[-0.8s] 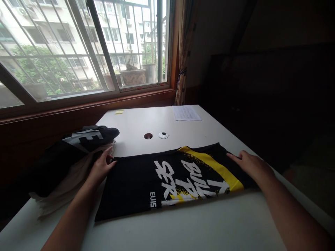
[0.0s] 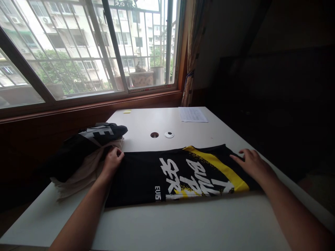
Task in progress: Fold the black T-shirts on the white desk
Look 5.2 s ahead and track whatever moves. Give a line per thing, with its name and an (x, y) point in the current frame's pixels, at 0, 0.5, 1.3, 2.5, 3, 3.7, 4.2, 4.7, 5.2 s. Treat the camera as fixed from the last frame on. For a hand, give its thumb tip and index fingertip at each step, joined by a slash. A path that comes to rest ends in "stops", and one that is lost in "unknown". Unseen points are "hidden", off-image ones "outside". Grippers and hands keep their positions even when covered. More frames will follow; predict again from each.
left hand: (123, 152)/(121, 154) (126, 153)/(128, 148) (145, 165)/(146, 153) (125, 154)/(122, 153) (122, 154)/(122, 151) (121, 156)/(122, 148) (125, 157)/(128, 151) (144, 201)/(153, 188) (104, 208)/(125, 193)
right hand: (232, 155)/(239, 153) (233, 153)/(236, 149) (212, 157)/(211, 148) (153, 206)/(153, 199) (151, 204)/(153, 204) (187, 178)/(185, 171) (190, 198)/(181, 183) (253, 195)/(240, 185) (266, 185)/(252, 177)

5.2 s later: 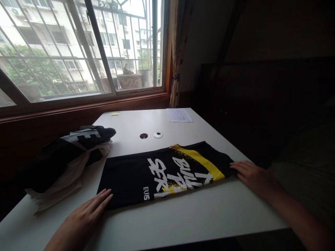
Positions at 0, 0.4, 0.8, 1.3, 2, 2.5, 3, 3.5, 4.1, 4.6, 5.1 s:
black T-shirt with yellow and white print: (164, 172) (164, 172) (163, 169) (162, 167) stops
left hand: (92, 214)/(114, 196) (90, 210)/(107, 200) unknown

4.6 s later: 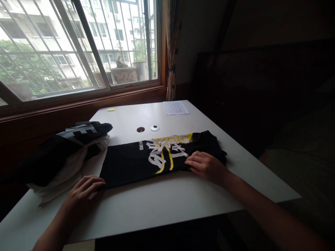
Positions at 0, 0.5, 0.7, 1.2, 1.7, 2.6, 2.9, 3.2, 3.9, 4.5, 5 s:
left hand: (102, 190)/(106, 186) (100, 189)/(103, 188) (100, 189)/(102, 189) (98, 189)/(101, 185) (101, 191)/(105, 186) (100, 191)/(103, 189) (99, 191)/(102, 189) (98, 191)/(102, 187) (104, 185)/(107, 184) (205, 172)/(207, 161) (211, 151)/(214, 152)
right hand: (191, 167)/(185, 164) (196, 165)/(187, 163) (196, 163)/(188, 162) (195, 164)/(188, 162) (200, 164)/(191, 159) (228, 151)/(218, 148) (230, 157)/(219, 153) (225, 161)/(216, 156) (227, 162)/(222, 158) (220, 152)/(212, 148) (222, 150)/(215, 148)

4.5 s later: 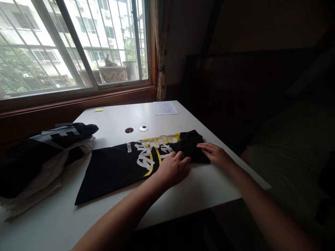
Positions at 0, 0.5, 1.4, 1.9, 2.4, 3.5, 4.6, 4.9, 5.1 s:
left hand: (189, 170)/(192, 160) (195, 149)/(198, 150) (185, 137)/(190, 133) (185, 137)/(190, 132) (184, 134)/(190, 130) (186, 135)/(193, 131) (180, 175)/(183, 157) (171, 171)/(182, 163) (172, 172)/(183, 165)
right hand: (203, 150)/(197, 147) (205, 148)/(200, 146) (200, 148)/(196, 142) (194, 148)/(193, 141) (189, 155)/(185, 151) (200, 150)/(201, 147) (215, 161)/(208, 159) (218, 162)/(210, 162) (215, 157)/(210, 157)

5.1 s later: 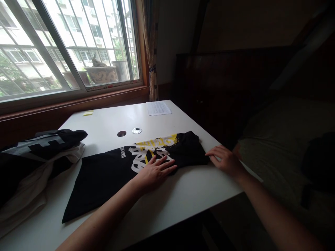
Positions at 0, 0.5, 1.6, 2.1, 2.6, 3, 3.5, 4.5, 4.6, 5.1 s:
left hand: (168, 176)/(179, 167) (171, 180)/(177, 166) (169, 178)/(177, 168) (173, 187)/(177, 167) (133, 154)/(132, 145) (114, 155)/(114, 146) (108, 156)/(107, 147) (88, 159)/(88, 153) (86, 159)/(87, 153) (83, 159)/(85, 154)
right hand: (209, 156)/(205, 156) (194, 140)/(194, 136) (187, 133)/(185, 131) (188, 131)/(188, 131) (170, 137)/(168, 133) (182, 138)/(185, 132) (193, 135)/(193, 131) (194, 137)/(196, 135) (194, 135)/(196, 133) (192, 135)/(191, 130)

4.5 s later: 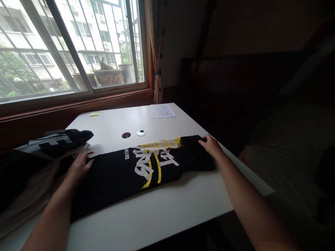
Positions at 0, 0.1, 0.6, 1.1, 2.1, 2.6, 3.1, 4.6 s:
left hand: (93, 160)/(93, 153) (91, 159)/(92, 153) (88, 159)/(91, 154) (118, 163)/(117, 153) (118, 162)/(117, 152) unknown
right hand: (200, 141)/(202, 139) (199, 139)/(201, 137) (197, 139)/(197, 134) (169, 154)/(167, 145) (186, 172)/(189, 168) (199, 161)/(201, 164) (169, 160)/(166, 152) (133, 167)/(132, 153)

